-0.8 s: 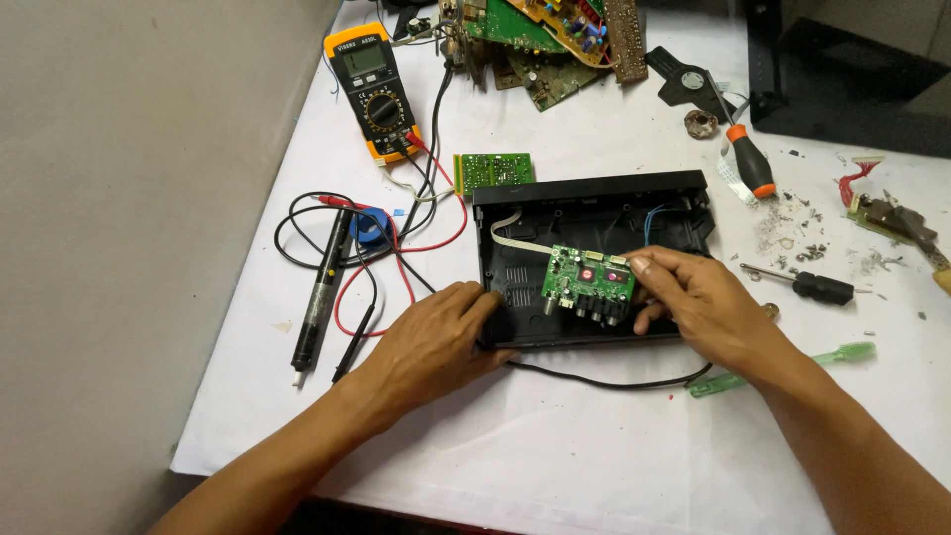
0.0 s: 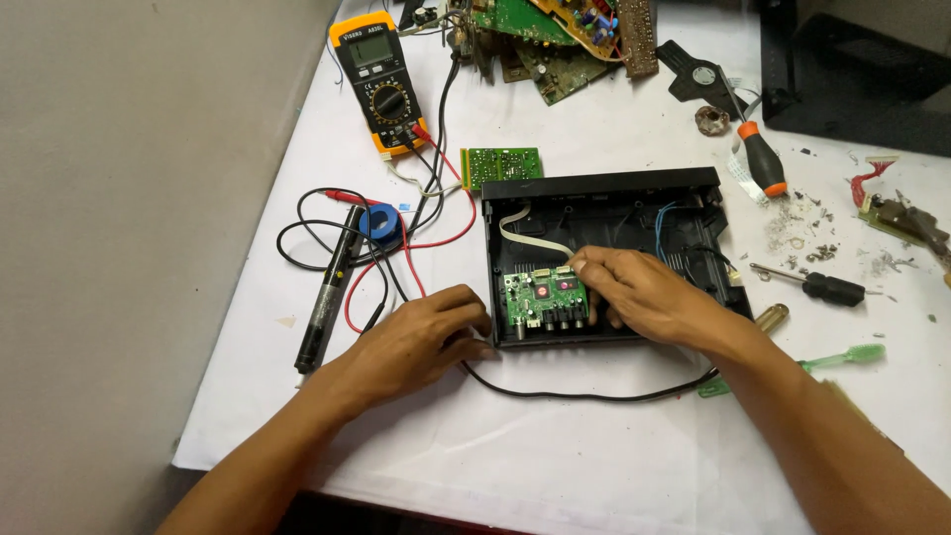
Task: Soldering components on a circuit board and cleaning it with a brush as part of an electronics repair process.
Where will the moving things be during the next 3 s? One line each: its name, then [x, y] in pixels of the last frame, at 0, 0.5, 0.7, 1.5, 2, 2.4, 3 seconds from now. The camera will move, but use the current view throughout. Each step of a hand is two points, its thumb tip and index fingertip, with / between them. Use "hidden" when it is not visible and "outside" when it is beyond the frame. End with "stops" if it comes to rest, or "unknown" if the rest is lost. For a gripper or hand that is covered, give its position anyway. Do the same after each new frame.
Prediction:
green circuit board with black ports: [544, 300] [542, 306] [544, 305] [538, 315] [538, 318] [530, 316] [561, 307]
open black plastic device case: [609, 257] [609, 257] [609, 257] [609, 257] [609, 259] [578, 243] [578, 229]
left hand: [488, 359]/[482, 341] [509, 365]/[519, 276] [510, 364]/[519, 274] [506, 362]/[522, 286] [498, 367]/[519, 290] [505, 364]/[513, 286] [554, 358]/[533, 306]
right hand: [579, 264]/[568, 295] [573, 267]/[577, 299] [576, 269]/[573, 296] [575, 302]/[567, 276] [600, 356]/[599, 315] [637, 300]/[615, 297] [799, 288]/[802, 270]

